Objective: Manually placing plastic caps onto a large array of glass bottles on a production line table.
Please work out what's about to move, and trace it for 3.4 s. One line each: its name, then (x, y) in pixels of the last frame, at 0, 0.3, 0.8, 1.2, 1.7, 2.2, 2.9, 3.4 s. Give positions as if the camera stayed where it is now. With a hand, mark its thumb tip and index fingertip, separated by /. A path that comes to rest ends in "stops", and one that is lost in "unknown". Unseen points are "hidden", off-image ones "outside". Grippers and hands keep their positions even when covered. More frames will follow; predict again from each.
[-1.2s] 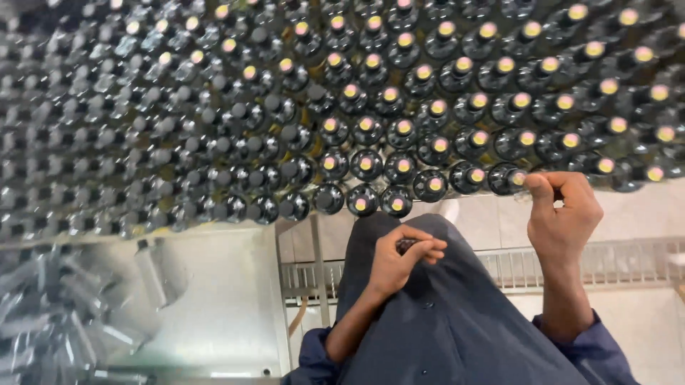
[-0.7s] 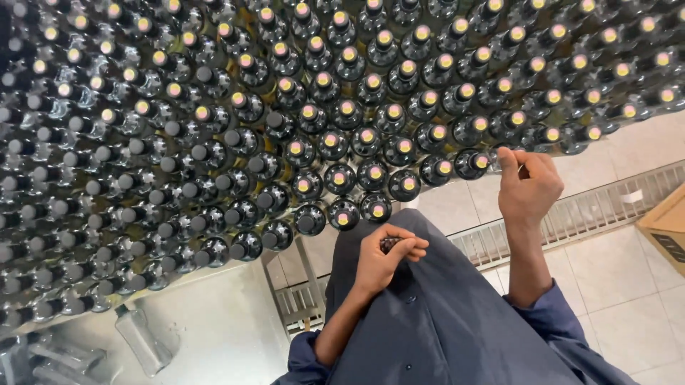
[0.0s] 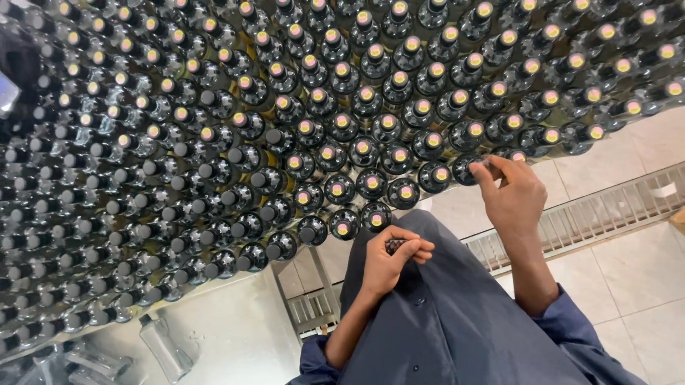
bunch of clear plastic cap sleeves: (397, 246) (401, 247) (410, 238) (407, 232) (415, 240) (408, 245) (410, 247) (415, 247)
clear plastic cap sleeve: hidden hidden hidden (424, 222) (460, 189) (452, 177) (441, 174) (442, 173)
left hand: (418, 241)/(419, 238) (423, 242)/(422, 239) (417, 235)/(419, 223) (422, 227)/(414, 220) (427, 234)/(420, 231) (420, 241)/(413, 237) (434, 246)/(427, 237) (444, 247)/(435, 237)
right hand: (473, 165)/(490, 158) (462, 173)/(481, 159) (467, 207)/(471, 197) (432, 223)/(430, 212) (469, 182)/(476, 195) (459, 170)/(469, 185) (431, 185)/(445, 164) (429, 179)/(440, 163)

